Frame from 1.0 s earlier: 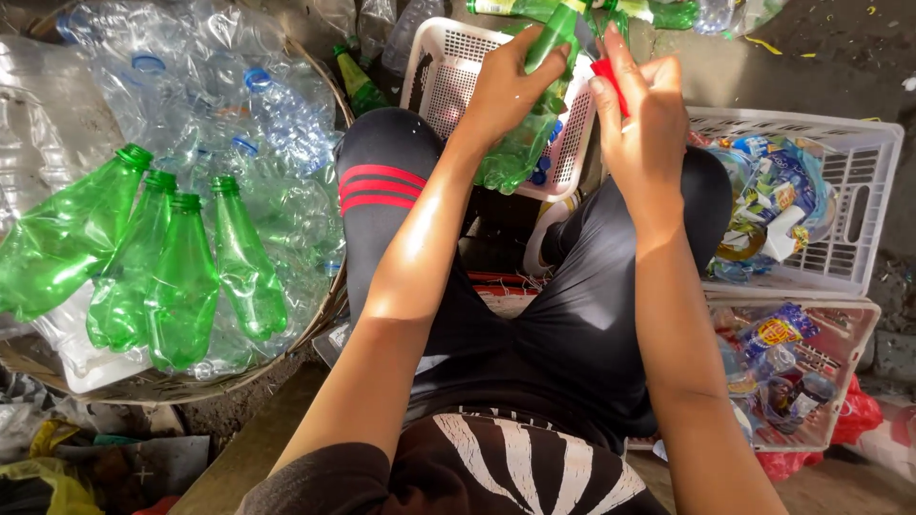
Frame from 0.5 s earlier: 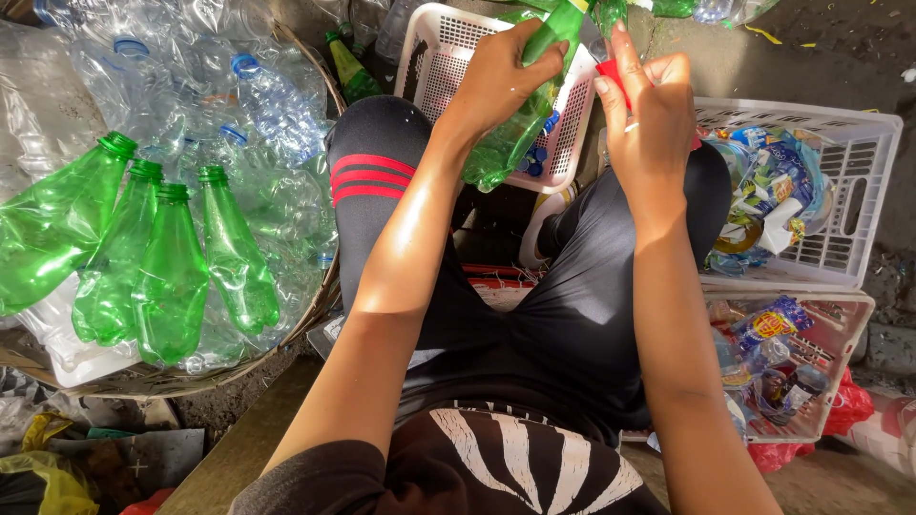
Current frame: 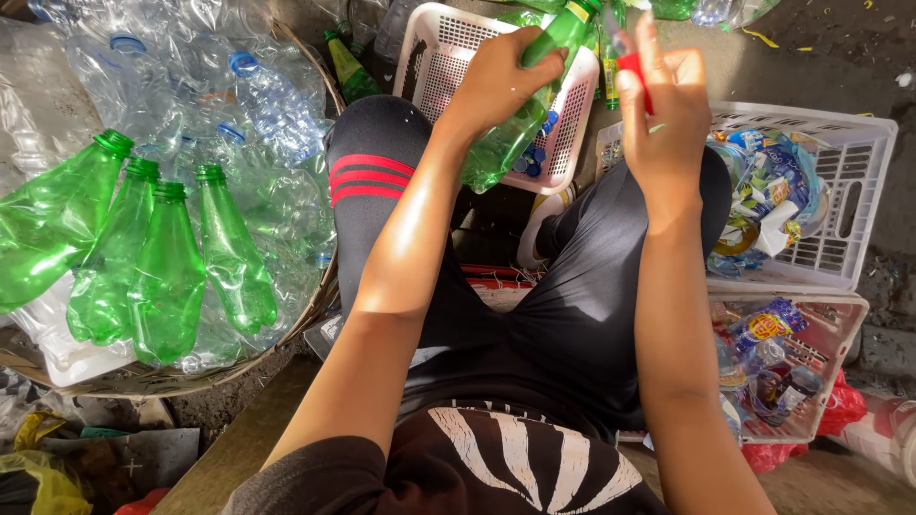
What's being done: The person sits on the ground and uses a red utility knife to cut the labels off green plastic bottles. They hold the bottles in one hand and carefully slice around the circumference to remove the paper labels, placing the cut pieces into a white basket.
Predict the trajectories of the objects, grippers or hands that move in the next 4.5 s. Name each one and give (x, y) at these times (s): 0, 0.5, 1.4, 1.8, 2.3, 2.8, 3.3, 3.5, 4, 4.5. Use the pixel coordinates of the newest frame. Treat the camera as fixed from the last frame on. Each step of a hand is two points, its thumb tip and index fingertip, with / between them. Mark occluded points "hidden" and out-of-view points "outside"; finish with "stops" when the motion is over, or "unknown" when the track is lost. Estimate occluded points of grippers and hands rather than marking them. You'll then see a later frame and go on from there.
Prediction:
green plastic bottle: (530, 97) (525, 97) (545, 91) (545, 92) (547, 92) (541, 83) (547, 91) (547, 90) (546, 93) (547, 83)
red utility knife: (631, 72) (622, 80) (631, 70) (618, 68) (621, 74) (608, 87) (616, 81) (617, 81) (617, 82) (637, 67)
yellow-green bottle label strip: (577, 11) (573, 12) outside outside (586, 2) outside outside stops
left hand: (560, 63)/(549, 63) (551, 59)/(541, 66) (573, 52)/(566, 52) (573, 53)/(570, 49) (575, 55)/(566, 57) (569, 39)/(557, 36) (573, 54)/(569, 52) (576, 56)/(568, 52) (575, 59)/(569, 57) (576, 55)/(559, 38)
right hand: (630, 77)/(642, 19) (607, 83)/(621, 33) (644, 61)/(630, 60) (637, 54)/(614, 67) (640, 58)/(617, 76) (622, 72)/(604, 83) (638, 63)/(614, 91) (641, 62)/(613, 88) (638, 57)/(614, 83) (589, 69)/(625, 59)

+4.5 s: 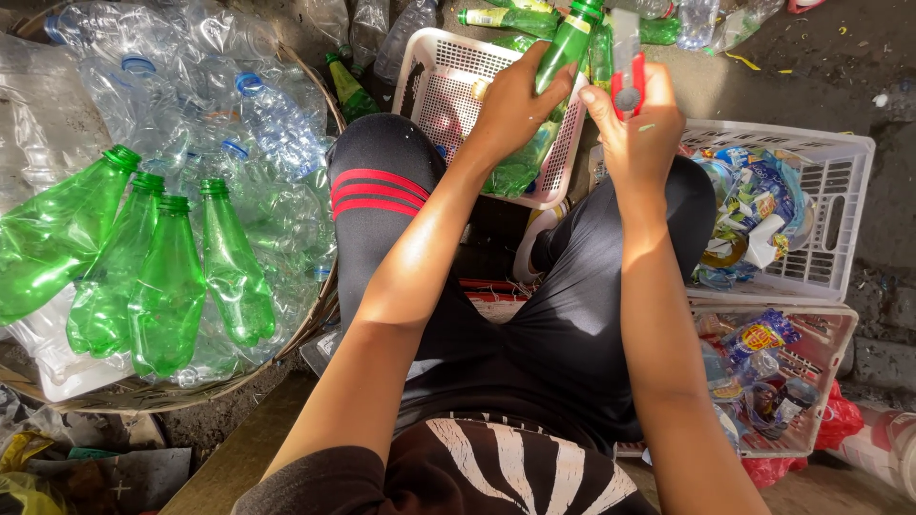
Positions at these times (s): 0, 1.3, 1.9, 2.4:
green plastic bottle: (544, 103) (543, 98) (545, 88) (574, 101)
red utility knife: (628, 89) (646, 102) (797, 151) (826, 249)
yellow-green bottle label strip: (577, 24) (615, 62) (819, 90) hidden
left hand: (571, 77)/(554, 61) (577, 99)/(581, 40) (580, 81)/(554, 26) (569, 54)/(592, 51)
right hand: (583, 90)/(617, 81) (630, 83)/(629, 82) (807, 100)/(809, 109) (817, 225)/(826, 248)

